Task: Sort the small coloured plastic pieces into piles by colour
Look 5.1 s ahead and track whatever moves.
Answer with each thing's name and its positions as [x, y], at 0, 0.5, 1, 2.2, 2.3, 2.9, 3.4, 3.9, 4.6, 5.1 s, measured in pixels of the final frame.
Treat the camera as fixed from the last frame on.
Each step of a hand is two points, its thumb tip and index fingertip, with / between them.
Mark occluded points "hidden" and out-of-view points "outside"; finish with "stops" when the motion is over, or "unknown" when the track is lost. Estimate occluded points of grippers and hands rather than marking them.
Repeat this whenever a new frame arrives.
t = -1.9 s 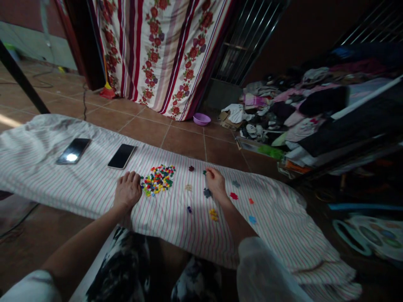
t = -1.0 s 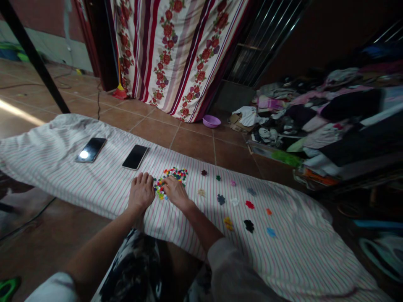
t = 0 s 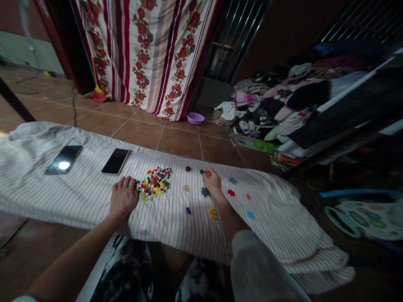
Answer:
small dark green plastic piece: hidden hidden hidden hidden hidden hidden [148, 174] [196, 170] [204, 170] [204, 170]
right hand: [205, 175]/[203, 172] [207, 174]/[205, 172] [207, 174]/[204, 171] [173, 172]/[167, 171] [161, 173]/[155, 173] [140, 180]/[140, 180] [149, 177]/[147, 175] [197, 173]/[193, 169] [206, 173]/[201, 168] [206, 175]/[201, 167]

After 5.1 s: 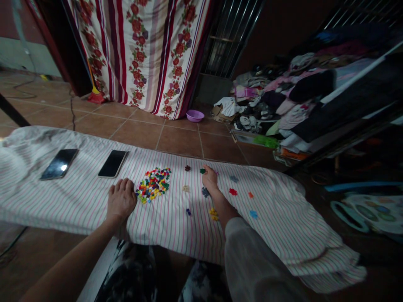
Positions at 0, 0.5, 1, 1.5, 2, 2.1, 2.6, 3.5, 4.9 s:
right hand: [206, 174]/[202, 166] [200, 175]/[193, 169] [168, 187]/[160, 184] [170, 191]/[164, 182] [169, 191]/[164, 185] [169, 191]/[164, 184] [167, 192]/[160, 187] [163, 192]/[161, 189] [162, 193]/[158, 192]

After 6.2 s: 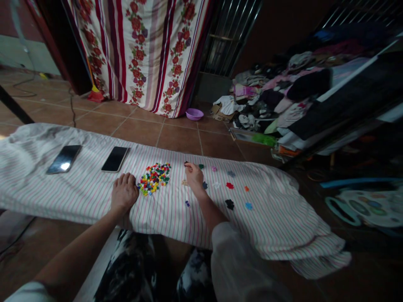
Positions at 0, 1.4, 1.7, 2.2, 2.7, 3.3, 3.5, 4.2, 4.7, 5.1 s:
right hand: [187, 168]/[184, 166] [191, 169]/[187, 167] [184, 173]/[179, 172] [169, 182]/[164, 182] [158, 183]/[150, 179] [152, 183]/[144, 181] [153, 183]/[145, 180] [153, 183]/[145, 181] [158, 182]/[149, 177] [162, 174]/[156, 168]

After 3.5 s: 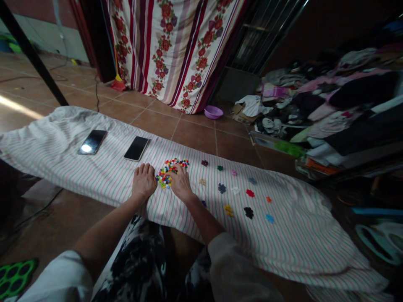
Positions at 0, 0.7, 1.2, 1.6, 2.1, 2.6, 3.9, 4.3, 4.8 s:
small red plastic piece: hidden hidden hidden hidden hidden hidden [181, 174] [193, 182] [211, 187]
right hand: [171, 178]/[164, 174] [172, 178]/[164, 175] [176, 178]/[167, 171] [181, 171]/[174, 163] [179, 168]/[171, 163] [170, 161]/[167, 161] [184, 175]/[181, 173] [195, 187]/[191, 184] [214, 190]/[210, 187]

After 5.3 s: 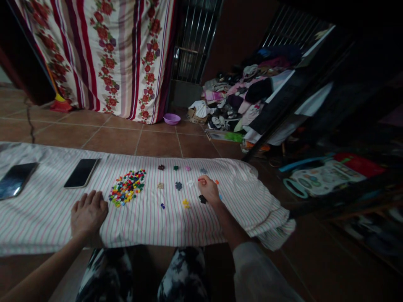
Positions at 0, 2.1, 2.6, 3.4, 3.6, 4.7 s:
right hand: [200, 183]/[197, 181] [199, 186]/[189, 184] unknown

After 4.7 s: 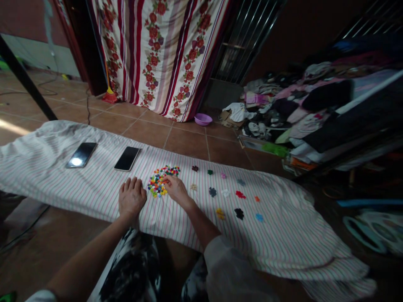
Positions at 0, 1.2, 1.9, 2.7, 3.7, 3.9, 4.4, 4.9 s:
small orange plastic piece: [163, 180] [253, 198] [256, 199] [254, 196] [256, 198] hidden hidden hidden
right hand: [167, 184]/[162, 182] [256, 201]/[252, 199] [260, 204]/[257, 200] [255, 199]/[251, 195] [261, 203]/[257, 197] [258, 195]/[254, 190] [187, 186]/[182, 185] [156, 184]/[151, 184]

